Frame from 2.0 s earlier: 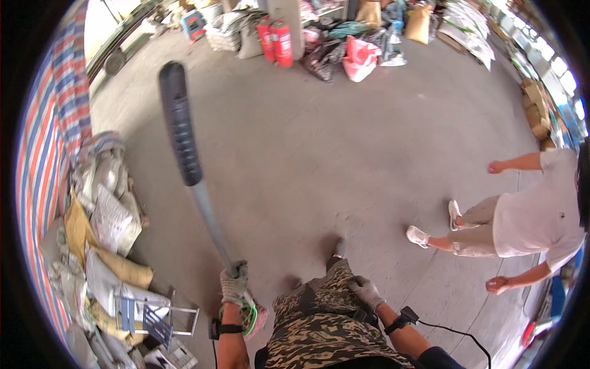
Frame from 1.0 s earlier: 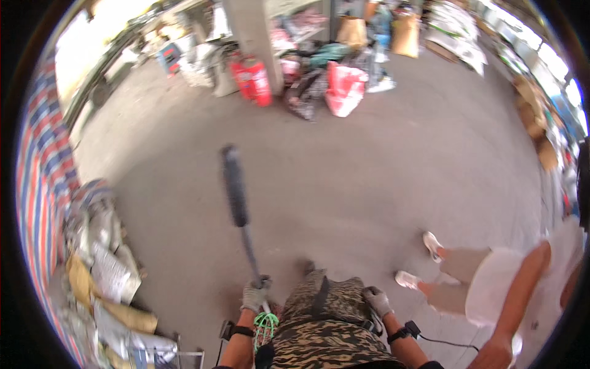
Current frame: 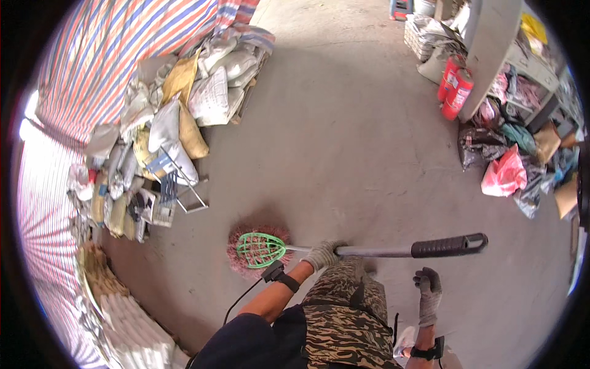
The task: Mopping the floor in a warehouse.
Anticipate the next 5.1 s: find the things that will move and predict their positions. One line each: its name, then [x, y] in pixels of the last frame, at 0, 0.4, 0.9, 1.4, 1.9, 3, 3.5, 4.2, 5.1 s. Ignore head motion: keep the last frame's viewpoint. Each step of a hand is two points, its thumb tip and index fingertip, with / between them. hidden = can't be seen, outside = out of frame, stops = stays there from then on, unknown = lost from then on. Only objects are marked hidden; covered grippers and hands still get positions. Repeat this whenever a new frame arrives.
long-handled mop with green frame and pink fringe: [343, 251] [332, 219] outside outside outside outside outside outside [175, 345]
left hand: [347, 254]/[349, 246] [339, 219]/[335, 208] outside outside outside outside outside outside outside
right hand: [428, 277]/[427, 271] [405, 253]/[402, 248] [375, 281]/[371, 282] [348, 334]/[354, 336] [316, 357]/[323, 360] outside outside outside [193, 359]/[193, 361]

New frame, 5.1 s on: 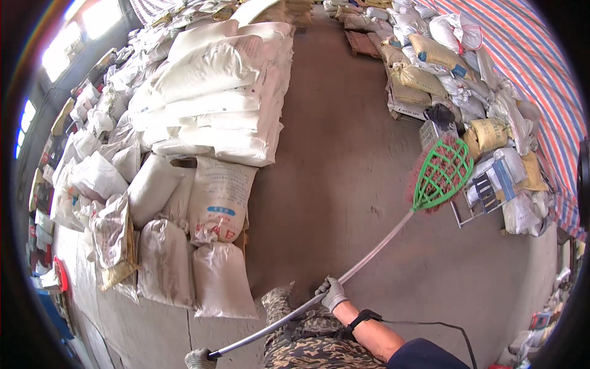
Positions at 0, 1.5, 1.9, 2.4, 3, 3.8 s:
long-handled mop with green frame and pink fringe: [371, 256] [306, 160] [306, 179] [261, 186] [298, 251] [260, 248]
left hand: [219, 354]/[213, 357] [172, 150]/[171, 154] [153, 168]/[156, 170] [112, 266]/[115, 267] [134, 277]/[128, 277] [97, 288]/[96, 284]
right hand: [332, 276]/[332, 280] [275, 168]/[274, 169] [271, 190]/[270, 191] [213, 198]/[212, 202] [254, 260]/[250, 263] [198, 260]/[196, 265]

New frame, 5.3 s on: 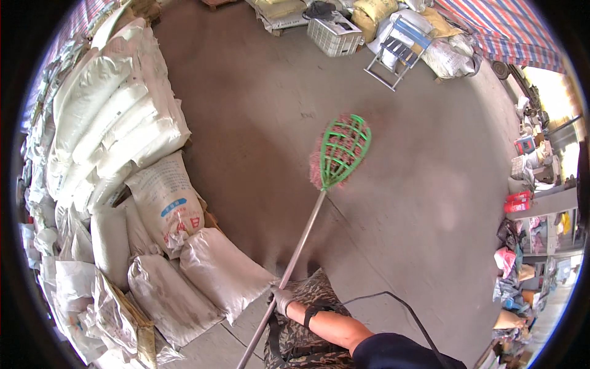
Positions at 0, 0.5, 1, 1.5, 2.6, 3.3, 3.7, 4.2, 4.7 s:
long-handled mop with green frame and pink fringe: [304, 238] [290, 167] [377, 164] [331, 116] [231, 112] [280, 90] [284, 57] [357, 98] [339, 118]
left hand: outside [258, 343]/[248, 344] [275, 255]/[272, 255] [185, 216]/[185, 212] [210, 241]/[204, 251] [150, 164]/[146, 161] [180, 71]/[178, 65] [232, 74]/[232, 72] [154, 88]/[151, 87]
right hand: [273, 285]/[274, 290] [270, 204]/[272, 212] [348, 195]/[349, 198] [294, 150]/[294, 154] [217, 141]/[219, 144] [246, 113]/[248, 114] [261, 69]/[260, 71] [323, 113]/[323, 113] [271, 105]/[265, 106]

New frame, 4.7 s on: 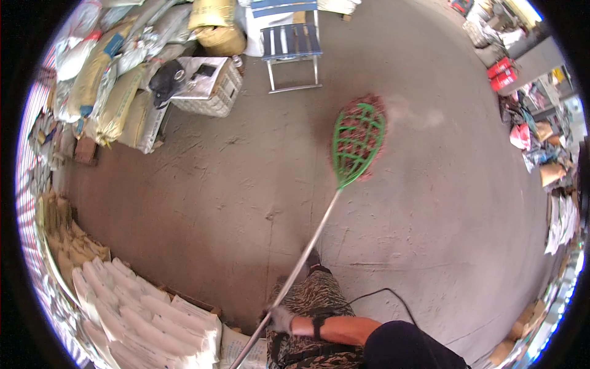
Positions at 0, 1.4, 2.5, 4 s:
long-handled mop with green frame and pink fringe: [318, 232] [350, 81] [361, 66] [310, 167]
left hand: outside [288, 174]/[273, 173] [229, 158]/[224, 156] [261, 16]/[263, 13]
right hand: [265, 308]/[262, 310] [331, 106]/[330, 113] [336, 91]/[336, 98] [291, 149]/[286, 148]

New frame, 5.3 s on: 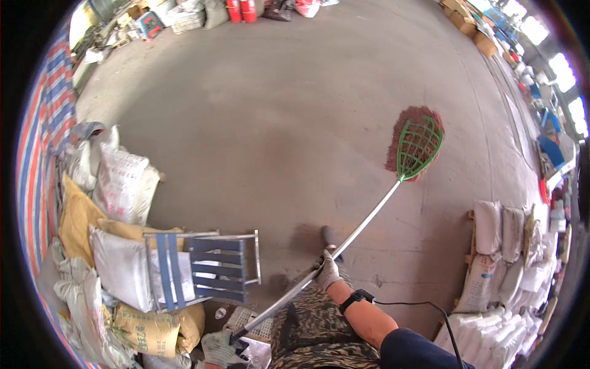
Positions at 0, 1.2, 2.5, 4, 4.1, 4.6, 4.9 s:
long-handled mop with green frame and pink fringe: [367, 220] [277, 196] [436, 198] [441, 154] [454, 159] [440, 148] [380, 129]
left hand: [240, 342]/[233, 338] [271, 354]/[258, 351] [374, 248]/[362, 242] [372, 253]/[361, 252] [394, 225]/[385, 221] [414, 200]/[405, 197] [431, 250]/[420, 253]
right hand: [328, 250]/[327, 257] [263, 235]/[265, 239] [407, 213]/[410, 216] [411, 177]/[411, 181] [426, 177]/[427, 181] [415, 174]/[415, 175] [374, 170]/[378, 172]

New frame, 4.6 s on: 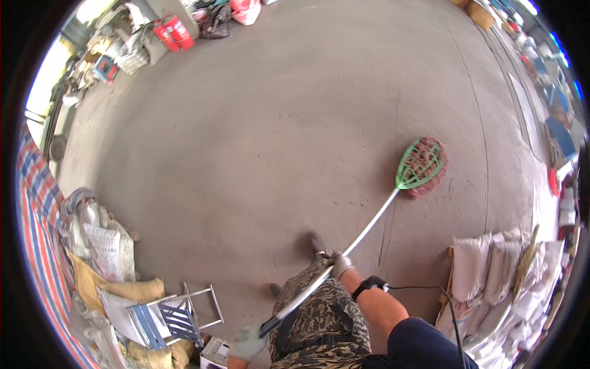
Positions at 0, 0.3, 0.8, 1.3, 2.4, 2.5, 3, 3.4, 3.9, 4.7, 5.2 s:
long-handled mop with green frame and pink fringe: [367, 229] [276, 215] [264, 203] [391, 197] [336, 177] [331, 174] [358, 142] [436, 127] [442, 124] [325, 103] [381, 42]
left hand: [268, 336]/[262, 329] outside outside [313, 346]/[308, 343] [389, 339]/[379, 340] [394, 335]/[384, 336] [406, 313]/[396, 313] [415, 272]/[409, 272] [425, 210]/[419, 208] [454, 230]/[445, 237] [411, 168]/[403, 168]
right hand: [335, 253]/[335, 256] [269, 266]/[273, 270] [267, 266]/[271, 270] [355, 236]/[357, 243] [338, 232]/[341, 238] [335, 228]/[339, 233] [362, 202]/[365, 205] [413, 168]/[418, 172] [421, 152]/[426, 152] [345, 152]/[351, 156] [375, 77]/[378, 81]

